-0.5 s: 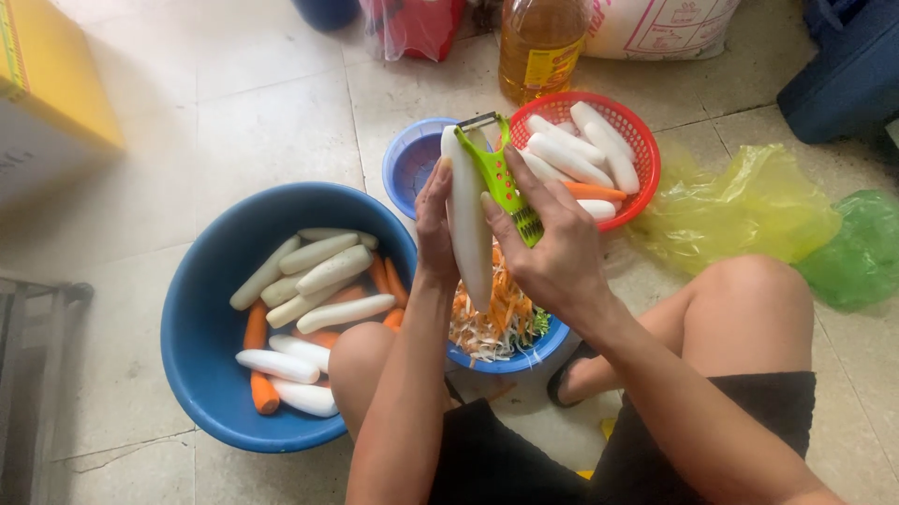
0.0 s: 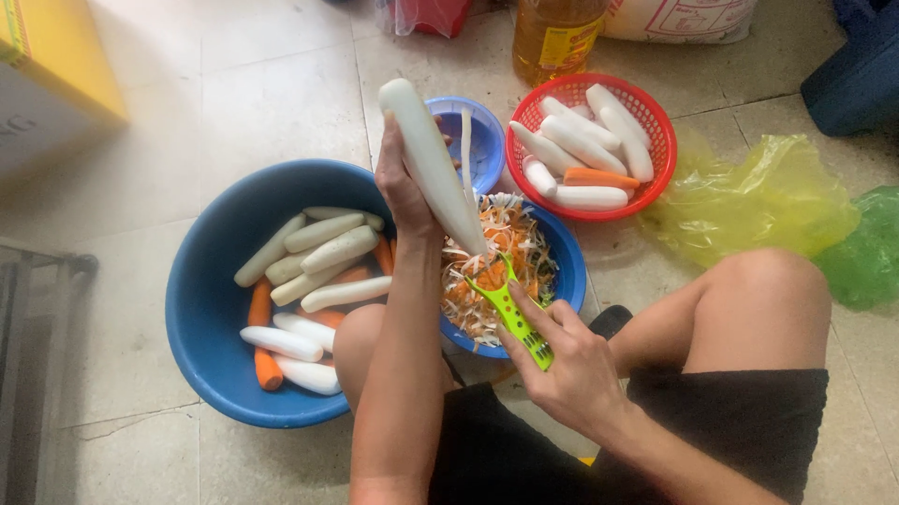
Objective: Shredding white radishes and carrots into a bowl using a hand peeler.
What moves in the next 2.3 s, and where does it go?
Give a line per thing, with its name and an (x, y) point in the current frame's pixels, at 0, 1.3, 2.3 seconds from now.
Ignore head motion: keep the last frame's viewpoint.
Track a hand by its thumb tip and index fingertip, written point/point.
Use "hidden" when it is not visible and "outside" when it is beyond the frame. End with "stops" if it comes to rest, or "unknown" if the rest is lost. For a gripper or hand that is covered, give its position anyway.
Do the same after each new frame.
large peeled white radish: (431, 164) (435, 170) (220, 206)
lime green hand peeler: (511, 311) (527, 287) (533, 274)
left hand: (388, 122)/(422, 107) (389, 132)/(430, 111) (145, 193)/(204, 167)
right hand: (506, 339)/(515, 279) (520, 318)/(529, 256) (532, 292)/(540, 261)

